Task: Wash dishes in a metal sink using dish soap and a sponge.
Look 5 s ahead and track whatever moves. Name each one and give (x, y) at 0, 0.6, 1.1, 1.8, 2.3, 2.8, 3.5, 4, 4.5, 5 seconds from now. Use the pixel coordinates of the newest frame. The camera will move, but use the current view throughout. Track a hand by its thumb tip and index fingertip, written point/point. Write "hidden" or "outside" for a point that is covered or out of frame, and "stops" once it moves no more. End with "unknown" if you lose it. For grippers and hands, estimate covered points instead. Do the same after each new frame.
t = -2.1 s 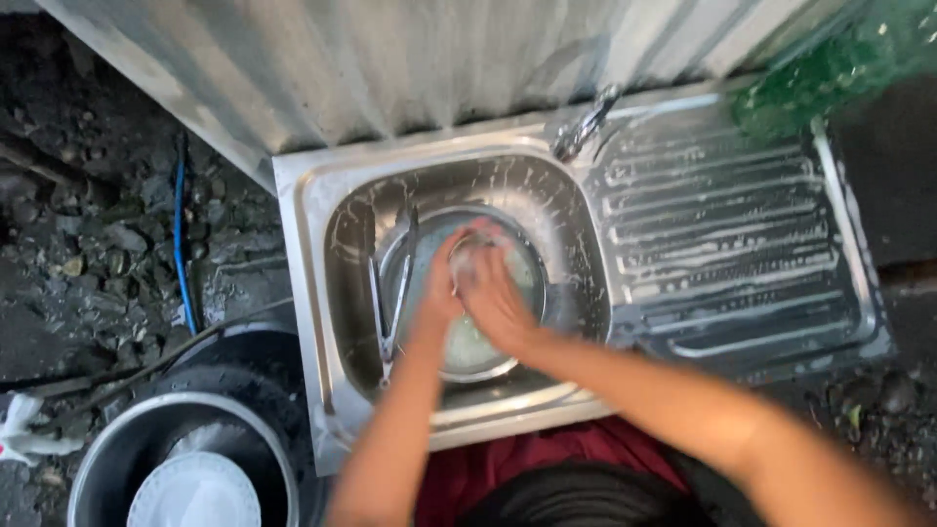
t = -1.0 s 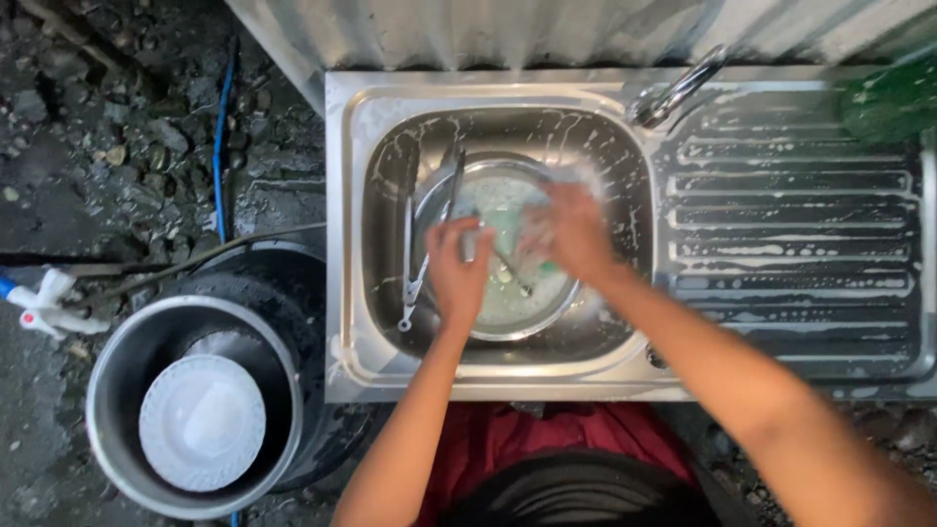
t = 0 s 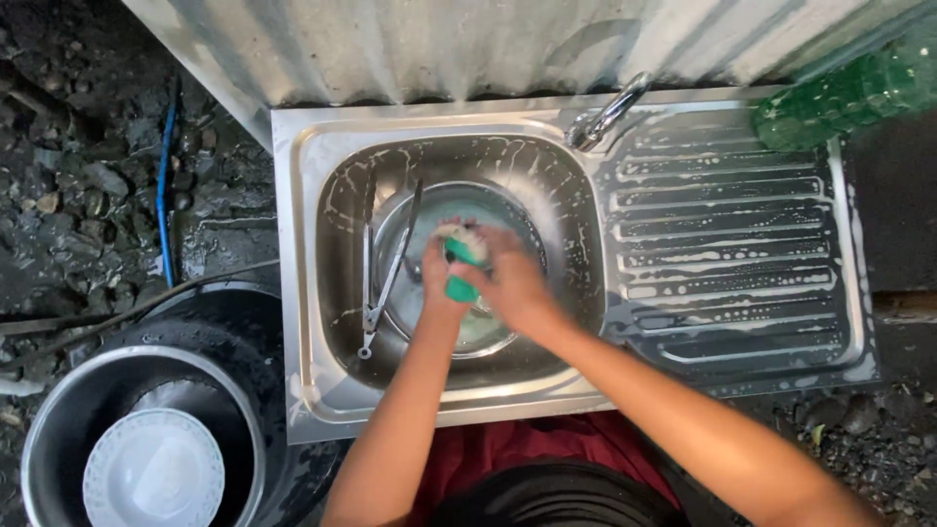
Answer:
small metal cup: (460, 249) (456, 251) (436, 282) (445, 249) (454, 255) (459, 301) (429, 298) (408, 296) (424, 291) (439, 272)
green sponge with beige scrubbing net: (464, 268) (455, 249) (459, 228) (474, 224) (489, 252) (507, 271) (474, 246) (434, 248) (431, 277) (411, 247)
left hand: (445, 229)/(459, 223) (457, 225)/(481, 228) (401, 248)/(405, 287) (418, 226)/(435, 239) (423, 218)/(445, 239) (426, 266)/(460, 268) (415, 255)/(440, 259) (371, 274)/(405, 272) (392, 270)/(415, 267) (434, 254)/(446, 249)
right hand: (459, 269)/(479, 231) (453, 275)/(455, 242) (476, 283)/(450, 250) (435, 211)/(449, 205) (453, 226)/(449, 214) (488, 239)/(485, 231) (478, 246)/(480, 237) (452, 296)/(431, 234) (450, 269)/(452, 249) (430, 234)/(440, 231)

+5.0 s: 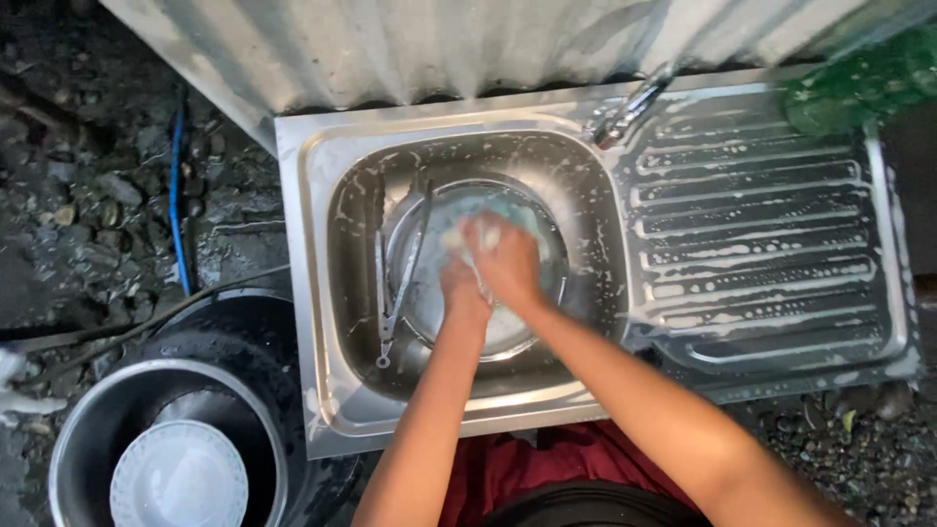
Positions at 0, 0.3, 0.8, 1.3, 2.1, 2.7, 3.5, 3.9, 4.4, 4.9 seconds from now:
small metal cup: (468, 263) (492, 257) (465, 251) (536, 248) (705, 132) stops
green sponge with beige scrubbing net: (480, 242) (529, 263) (520, 266) (570, 280) (550, 262) (536, 249) (579, 311) (579, 311) (579, 311) (534, 302)
metal tongs: (398, 274) (398, 274) (398, 274) (398, 274) (398, 274) (433, 249) (554, 237) (538, 228) (519, 260) (447, 251)
left hand: (464, 244)/(476, 239) (462, 224)/(479, 225) (433, 238)/(456, 239) (520, 193)/(532, 211) (490, 230)/(471, 178) (448, 271)/(441, 264) (428, 270)/(474, 268) (487, 273)/(464, 243) (498, 337)/(479, 263) (438, 293)/(419, 283)
right hand: (467, 224)/(476, 221) (517, 191)/(512, 215) (501, 241)/(504, 227) (540, 209)/(534, 215) (528, 228)/(517, 205) (533, 275)/(504, 251) (577, 183)/(560, 197) (506, 233)/(499, 231) (470, 316)/(469, 297) (521, 287)/(506, 281)

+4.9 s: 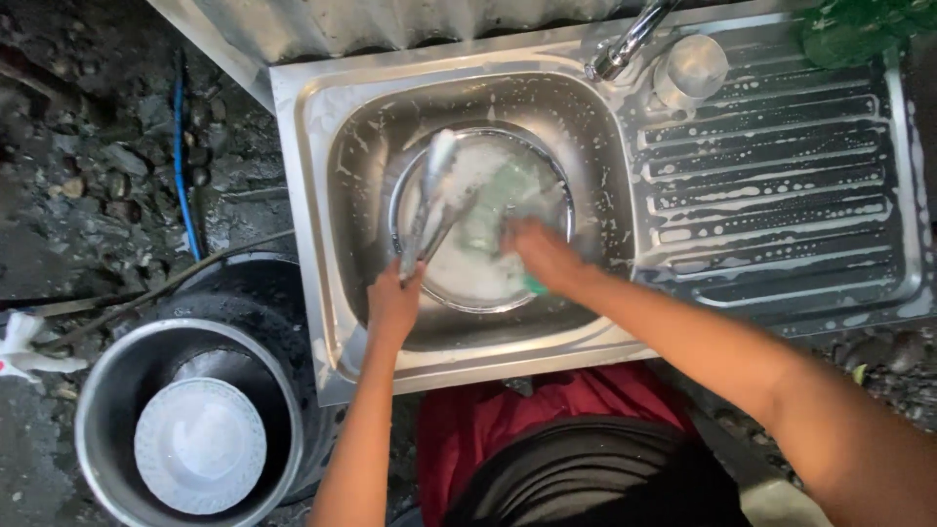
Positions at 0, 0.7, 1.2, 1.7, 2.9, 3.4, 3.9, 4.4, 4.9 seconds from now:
green sponge with beige scrubbing net: (520, 261) (462, 197) (456, 187) (493, 222) (469, 217) (454, 219) (461, 204) (489, 193) (493, 202)
metal tongs: (433, 220) (430, 222) (430, 219) (431, 216) (441, 223) (441, 231) (444, 225) (450, 224) (445, 193)
left hand: (426, 263)/(407, 255) (422, 262)/(411, 257) (423, 264)/(407, 257) (425, 261)/(415, 263) (424, 269)/(412, 269) (427, 271)/(413, 271) (430, 269)/(416, 263) (466, 250)/(467, 235) (447, 222)/(457, 236)
right hand: (512, 253)/(496, 247) (499, 194)/(481, 188) (496, 219)/(476, 193) (526, 260)/(511, 240) (484, 209)/(481, 205) (483, 210)/(479, 203) (488, 199)/(484, 186) (511, 186)/(495, 170) (509, 214)/(496, 189)

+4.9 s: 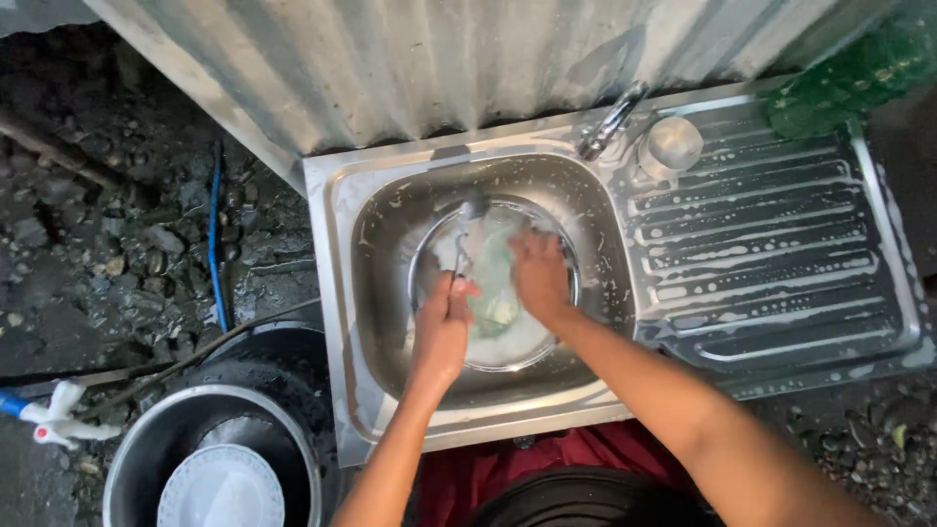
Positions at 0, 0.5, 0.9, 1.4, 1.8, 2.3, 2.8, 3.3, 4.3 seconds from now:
green sponge with beige scrubbing net: (501, 263) (494, 195) (507, 198) (470, 255) (488, 267) (505, 179) (512, 236) (508, 237) (474, 292)
metal tongs: (461, 256) (482, 253) (469, 264) (428, 301) (439, 297) (453, 269) (450, 290) (489, 282) (423, 297)
left hand: (463, 282)/(473, 293) (471, 257)/(484, 280) (460, 272)/(472, 299) (416, 300)/(447, 302) (440, 297)/(459, 305) (493, 250)/(489, 256) (419, 298)/(445, 330) (501, 295)/(508, 300) (436, 290)/(445, 288)
right hand: (520, 271)/(507, 250) (485, 239)/(476, 221) (511, 201)/(507, 186) (484, 302)/(462, 265) (487, 286)/(481, 255) (501, 137)/(497, 168) (547, 201)/(513, 222) (481, 207)/(492, 216) (479, 298)/(463, 276)

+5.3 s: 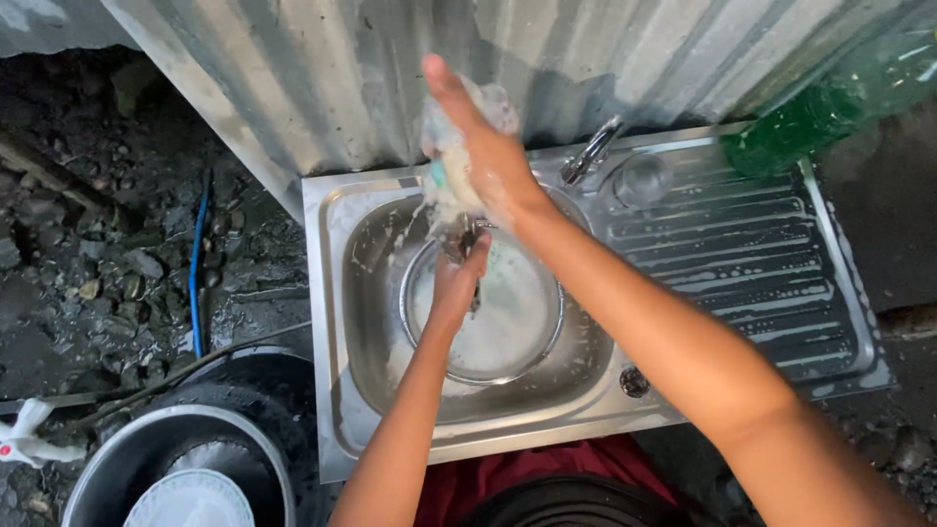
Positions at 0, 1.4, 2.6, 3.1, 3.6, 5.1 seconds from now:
green sponge with beige scrubbing net: (454, 168) (453, 310) (515, 176) (481, 139) (502, 269) (502, 269)
metal tongs: (466, 220) (399, 233) (486, 233) (479, 236) (431, 228) (560, 256)
left hand: (487, 238)/(479, 256) (427, 283)/(405, 262) (493, 291)/(479, 285) (493, 286)/(478, 276) (461, 269)/(456, 288) (494, 328)/(498, 350)
right hand: (439, 66)/(427, 110) (479, 332)/(447, 309) (525, 116)/(494, 160) (484, 54)/(467, 84) (471, 301)/(511, 223) (596, 193)/(578, 230)

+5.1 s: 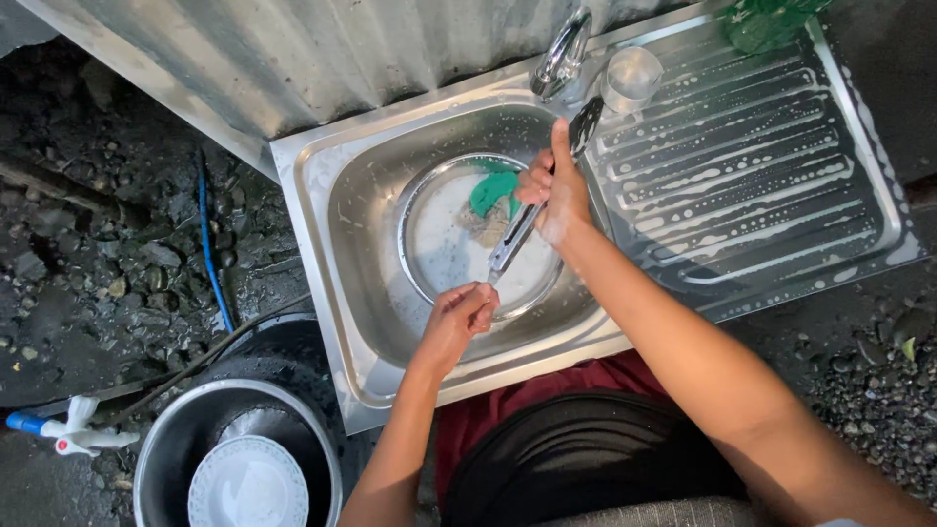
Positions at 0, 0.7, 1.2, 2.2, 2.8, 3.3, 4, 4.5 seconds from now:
metal tongs: (539, 198) (709, 165) (758, 150) hidden hidden hidden hidden hidden
white plate: (247, 487) (247, 487) (247, 487) (247, 487) (279, 510) outside outside (338, 333)
red bowl with black outside: hidden hidden hidden hidden hidden (289, 520) outside (272, 449)
left hand: (482, 285)/(490, 307) (599, 275)/(606, 290) (630, 236)/(636, 242) (336, 515)/(334, 499) outside outside outside (240, 509)/(242, 486)
right hand: (567, 120)/(555, 165) (689, 208)/(693, 210) (757, 167)/(796, 140) (335, 472)/(322, 480) (301, 488)/(290, 453) (208, 513)/(213, 505) outside/(221, 521) (425, 338)/(432, 331)

